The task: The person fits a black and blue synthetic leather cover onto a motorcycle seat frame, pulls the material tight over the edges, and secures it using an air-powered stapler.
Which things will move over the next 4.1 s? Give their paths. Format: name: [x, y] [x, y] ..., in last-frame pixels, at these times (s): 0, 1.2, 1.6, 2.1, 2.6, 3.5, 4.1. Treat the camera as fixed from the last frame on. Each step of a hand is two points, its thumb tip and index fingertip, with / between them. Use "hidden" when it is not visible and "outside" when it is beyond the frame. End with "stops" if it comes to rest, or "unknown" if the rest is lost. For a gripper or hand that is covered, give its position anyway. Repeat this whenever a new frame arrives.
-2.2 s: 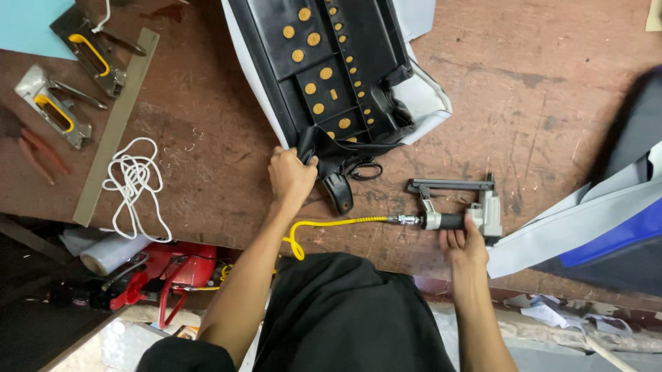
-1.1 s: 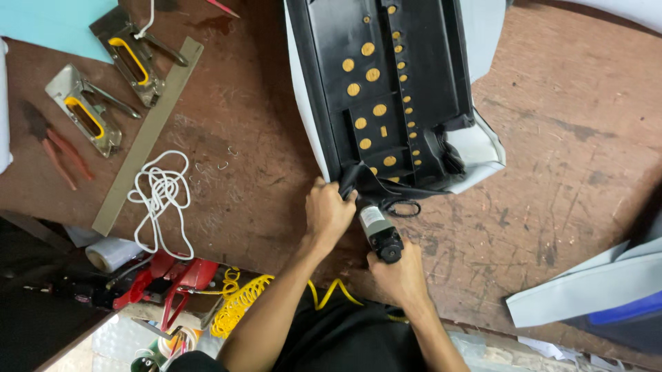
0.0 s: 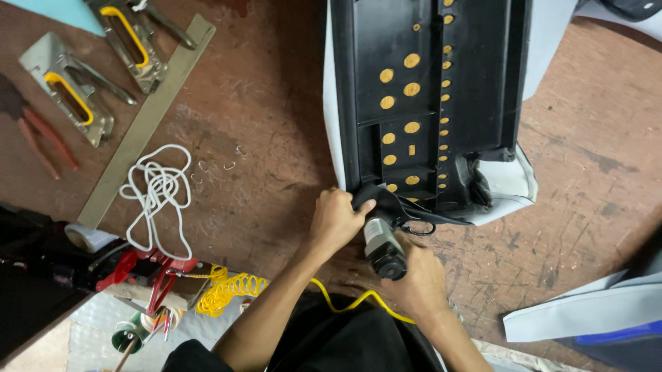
pneumatic stapler with yellow hose: [383, 248] [545, 289] [534, 293] [525, 286] [525, 282] [530, 281] [568, 324]
left hand: [373, 205]/[352, 211] [370, 219]/[356, 213] [354, 250]/[369, 239] [378, 247]/[381, 212] [387, 249]/[401, 240] [380, 221]/[370, 216] [387, 221]/[374, 209]
right hand: [390, 268]/[393, 233] [535, 285]/[537, 261] [524, 293]/[523, 269] [517, 283]/[520, 266] [518, 282]/[520, 266] [518, 272]/[500, 278] [384, 239]/[388, 237]

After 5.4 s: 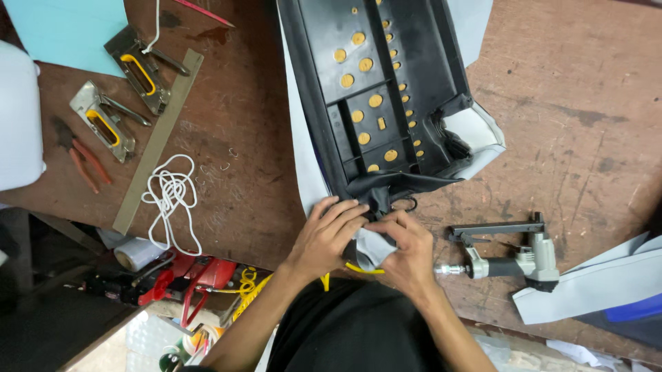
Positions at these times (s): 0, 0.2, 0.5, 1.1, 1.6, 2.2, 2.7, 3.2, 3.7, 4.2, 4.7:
black motorcycle seat with leather cover: [378, 83] [381, 79] [398, 72] hidden hidden hidden hidden hidden hidden hidden hidden
left hand: [361, 251]/[363, 221] [365, 249]/[361, 244] [403, 279]/[381, 284] unknown
right hand: [378, 242]/[371, 223] [399, 266]/[396, 234] [466, 225]/[478, 190] unknown

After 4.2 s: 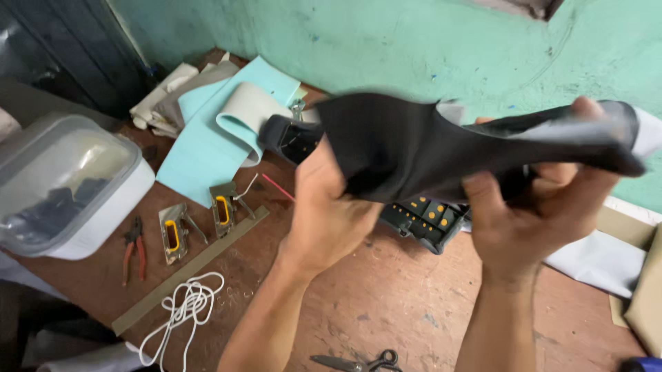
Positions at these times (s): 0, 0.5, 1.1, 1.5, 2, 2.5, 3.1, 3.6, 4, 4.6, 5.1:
black motorcycle seat with leather cover: [465, 155] [478, 141] [502, 126] [489, 146] [505, 151] [512, 160] [515, 167] [505, 168] [507, 173] [501, 164] [502, 163]
left hand: [406, 173]/[402, 144] [407, 160]/[378, 171] [408, 144]/[449, 114] [439, 151]/[407, 173] [463, 162]/[425, 180] [504, 152]/[467, 163] [494, 164]/[472, 171] [490, 164]/[513, 150] [506, 149]/[493, 161] [489, 148]/[483, 109] [470, 146]/[470, 124]
right hand: [467, 166]/[561, 137] [456, 136]/[481, 103] [485, 113]/[499, 108] [472, 153]/[491, 146] [503, 132]/[573, 96] [559, 154]/[603, 152] [524, 140]/[535, 132] [519, 177]/[539, 163] [508, 195]/[532, 174] [524, 208]/[603, 210] [487, 183]/[521, 168]

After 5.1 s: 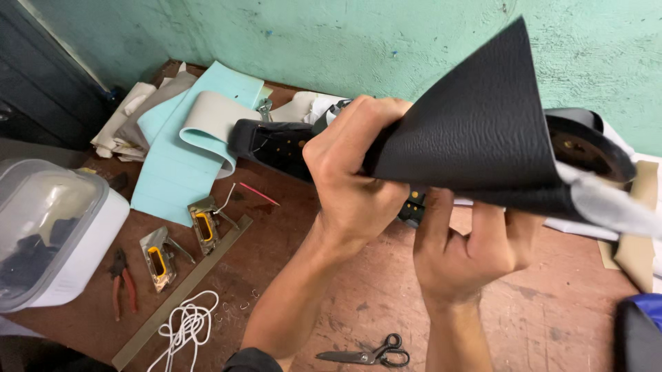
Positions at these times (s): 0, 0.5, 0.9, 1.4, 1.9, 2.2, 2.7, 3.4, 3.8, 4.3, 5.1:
black motorcycle seat with leather cover: [450, 155] [456, 158] [449, 161] [449, 168] [434, 162] [444, 160] [451, 166] [449, 167] [445, 160] [448, 158] [422, 164]
left hand: [415, 141]/[406, 121] [423, 145]/[418, 115] [423, 164]/[422, 131] [432, 174]/[429, 135] [438, 185]/[420, 145] [436, 187]/[420, 149] [447, 192]/[429, 152] [430, 177]/[419, 142] [438, 175]/[425, 137] [432, 169]/[416, 138] [398, 182]/[389, 152]
right hand: [442, 175]/[472, 155] [463, 176]/[470, 166] [484, 189]/[477, 192] [500, 201]/[488, 186] [486, 210]/[516, 187] [477, 210]/[513, 193] [468, 211]/[496, 190] [442, 196]/[467, 185] [443, 194]/[460, 188] [429, 209]/[474, 199] [415, 220]/[456, 200]

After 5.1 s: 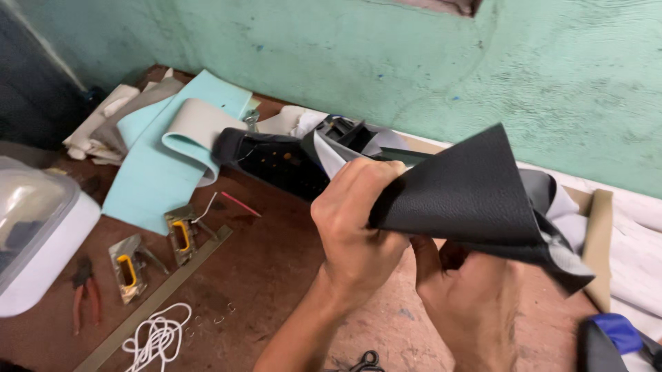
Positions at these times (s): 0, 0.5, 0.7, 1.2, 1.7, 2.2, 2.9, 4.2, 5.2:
black motorcycle seat with leather cover: [424, 181] [418, 180] [421, 176] [426, 188] [418, 189] [419, 197] [413, 205] [396, 208] [395, 221]
left hand: [403, 196]/[399, 168] [397, 200]/[403, 173] [397, 199]/[396, 169] [411, 232]/[411, 201] [414, 229]/[419, 215] [439, 248]/[443, 236] [451, 263]/[436, 237] [368, 296]/[381, 254] [383, 271]/[375, 270]
right hand: [411, 232]/[450, 216] [430, 225]/[458, 218] [436, 221]/[458, 216] [440, 242]/[465, 213] [537, 272]/[525, 189] [479, 204]/[481, 165] [452, 224]/[444, 167] [388, 290]/[400, 263] [370, 312]/[390, 285]

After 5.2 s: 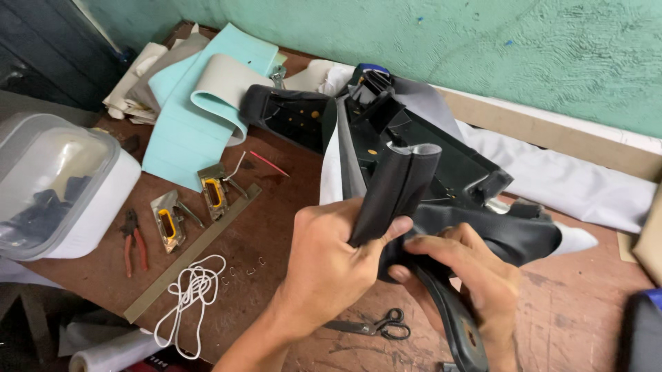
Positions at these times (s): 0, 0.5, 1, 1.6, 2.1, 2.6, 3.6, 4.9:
black motorcycle seat with leather cover: [419, 170] [416, 177] [416, 213] [400, 238] [389, 244] [384, 250] [390, 258] [397, 257]
pneumatic stapler with yellow hose: [447, 368] [447, 368] [447, 368] [447, 368] [447, 368] [447, 368] [464, 290] [379, 309]
left hand: [405, 221]/[397, 221] [405, 254]/[402, 246] [416, 321]/[410, 315] [374, 347]/[383, 332] [356, 334]/[363, 325] [347, 329]/[358, 321] [354, 326]/[361, 320] [358, 322]/[360, 320]
right hand: [391, 265]/[412, 237] [422, 300]/[408, 277] [407, 335]/[405, 329] [380, 358]/[380, 348] [363, 346]/[366, 346] [410, 363]/[410, 363] outside outside

